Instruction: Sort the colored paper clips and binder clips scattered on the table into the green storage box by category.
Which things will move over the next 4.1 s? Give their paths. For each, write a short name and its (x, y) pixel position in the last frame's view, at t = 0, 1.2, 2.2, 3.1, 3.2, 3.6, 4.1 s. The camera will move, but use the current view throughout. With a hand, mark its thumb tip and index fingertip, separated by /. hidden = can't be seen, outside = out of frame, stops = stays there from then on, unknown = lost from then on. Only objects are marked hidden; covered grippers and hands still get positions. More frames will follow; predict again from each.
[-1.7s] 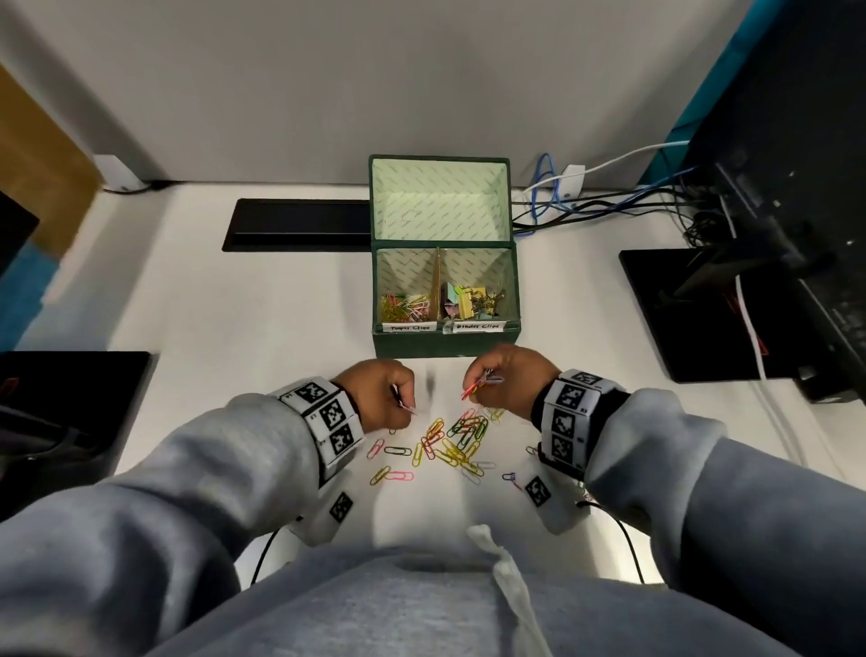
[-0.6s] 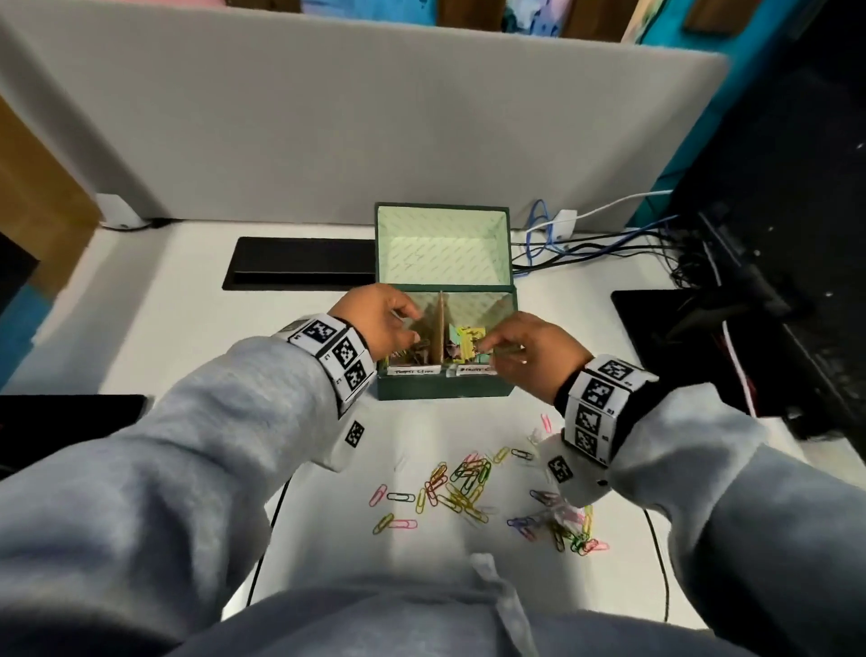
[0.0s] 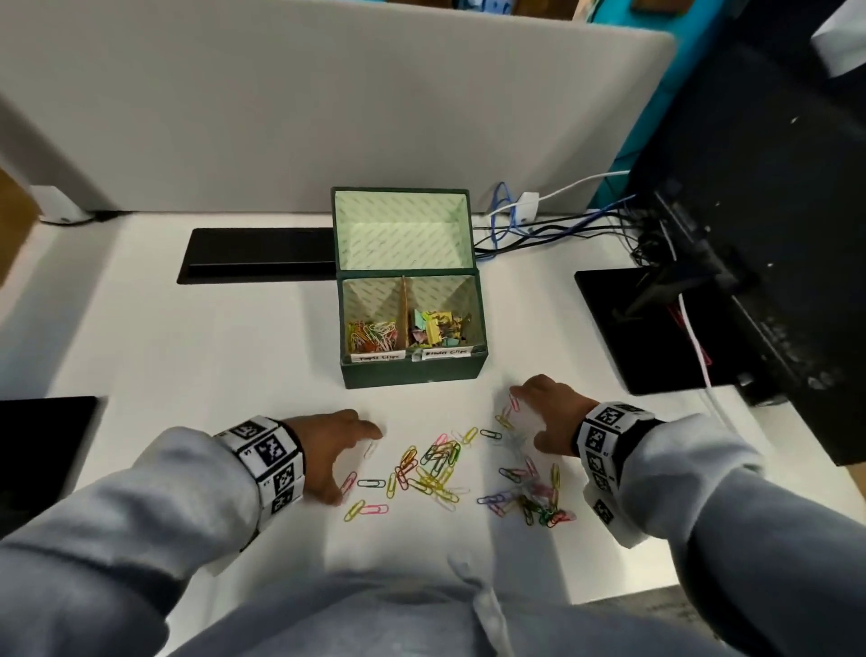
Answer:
large bunch of colored paper clips: (430, 470) (446, 464) (447, 441) (410, 345) (394, 314) (365, 311) hidden
left hand: (347, 500)/(386, 429) (428, 492)/(439, 420) (441, 453)/(440, 434) (387, 364)/(397, 351) (374, 333)/(379, 325) (354, 307)/(357, 300) (367, 307)/(374, 295)
right hand: (531, 439)/(510, 384) (470, 483)/(465, 408) (449, 447)/(439, 432) (423, 352)/(421, 347) (405, 323)/(402, 318) (366, 317)/(365, 307) (413, 331)/(379, 311)

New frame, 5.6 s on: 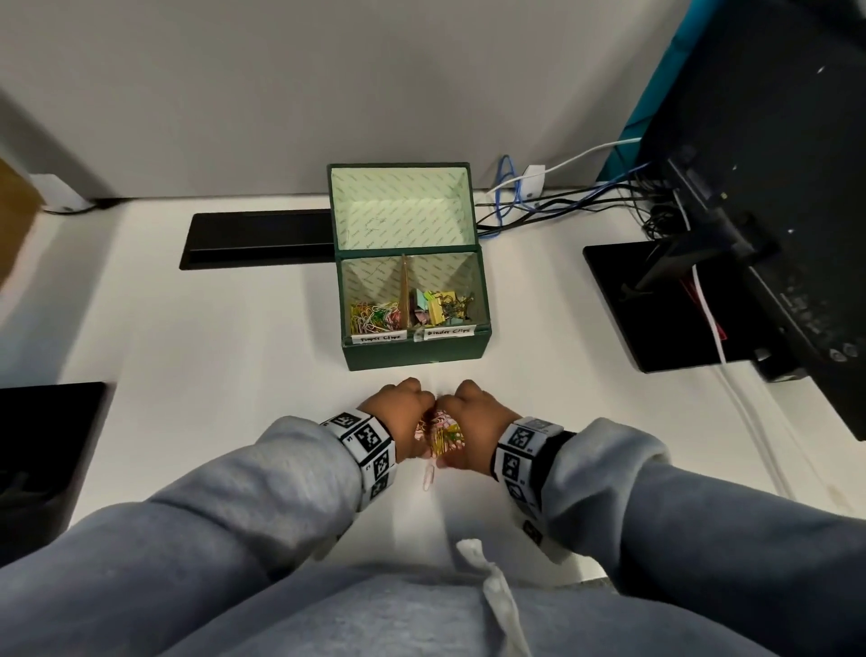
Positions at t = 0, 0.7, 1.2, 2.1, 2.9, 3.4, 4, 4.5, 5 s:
small bunch of colored paper clips: (442, 433) (456, 406) (422, 315) hidden hidden hidden hidden hidden hidden
few yellow paper clips: hidden (445, 438) (445, 438) (445, 438) (445, 438) (446, 436) (464, 439) (466, 419) (396, 285)
yellow paper clip: hidden hidden hidden hidden hidden hidden (438, 445) (442, 436) (379, 386)
left hand: (430, 449)/(431, 407) (422, 424)/(417, 416) (370, 394)/(361, 390) (370, 309)/(372, 300) (396, 424)/(406, 414) (440, 482)/(428, 411) (432, 455)/(433, 434) (425, 444)/(427, 432) (377, 400)/(374, 390)
right hand: (435, 462)/(434, 407) (454, 417)/(444, 414) (427, 333)/(421, 322) (445, 317)/(427, 309) (457, 439)/(442, 407) (448, 440)/(433, 419) (472, 435)/(462, 430) (478, 417)/(464, 418) (405, 298)/(402, 288)

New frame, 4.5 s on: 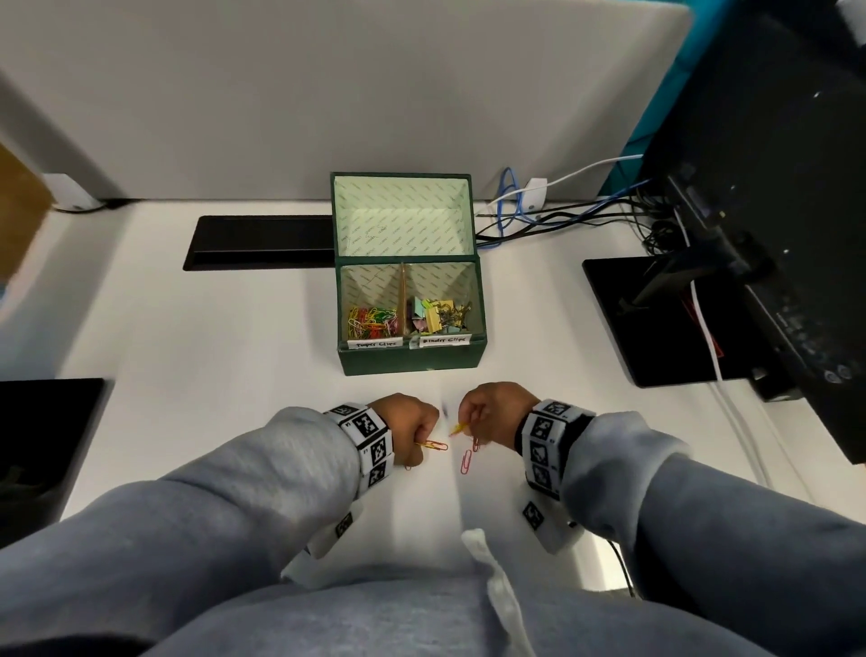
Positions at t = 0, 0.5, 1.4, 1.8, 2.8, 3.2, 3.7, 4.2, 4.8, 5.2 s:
few yellow paper clips: (459, 428) (392, 293) hidden hidden hidden hidden hidden hidden hidden hidden
yellow paper clip: (434, 444) (373, 391) hidden hidden hidden hidden hidden hidden hidden hidden
few pink and white paper clips: hidden hidden (458, 430) (462, 445) (462, 438) (469, 434) (500, 419) (508, 424) (519, 431) (534, 426)
few red and pink paper clips: hidden (426, 446) (426, 446) (426, 446) (426, 446) (426, 446) (426, 446) (426, 446) (426, 446) (442, 458)
left hand: (417, 451)/(419, 439) (371, 405)/(368, 395) (379, 421)/(398, 397) (407, 459)/(410, 425) (417, 446)/(431, 438) (413, 444)/(429, 439) (404, 413)/(421, 400) (407, 472)/(410, 455) (434, 425)/(426, 423) (447, 468)/(436, 434)
right hand: (471, 426)/(457, 426) (402, 306)/(398, 296) (464, 474)/(449, 413) (454, 456)/(449, 443) (466, 442)/(447, 434) (469, 437)/(454, 432) (496, 410)/(482, 405) (470, 458)/(491, 452) (502, 426)/(494, 415) (516, 417)/(507, 415)

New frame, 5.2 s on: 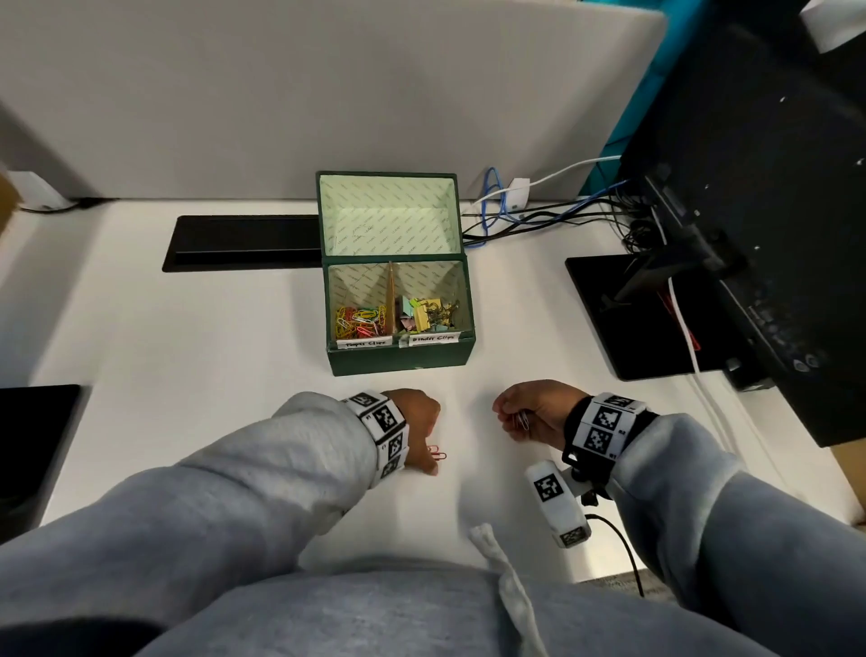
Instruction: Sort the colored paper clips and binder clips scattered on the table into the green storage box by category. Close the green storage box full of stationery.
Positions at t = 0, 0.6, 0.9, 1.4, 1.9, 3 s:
green storage box with hinged lid: (395, 275) (395, 275) (395, 275) (395, 275) (393, 279) (397, 330)
few pink and white paper clips: (524, 421) (524, 420) (507, 382) (378, 289) hidden hidden
few red and pink paper clips: (437, 454) (438, 462) (412, 378) hidden hidden hidden
left hand: (439, 465)/(426, 432) (428, 455)/(425, 444) (409, 381)/(408, 378) (348, 284)/(353, 266) (336, 343)/(331, 280) (334, 304)/(326, 292)
right hand: (506, 413)/(497, 411) (501, 411)/(496, 412) (488, 360)/(482, 368) (380, 281)/(374, 261) (458, 244)/(454, 238) (446, 359)/(441, 290)

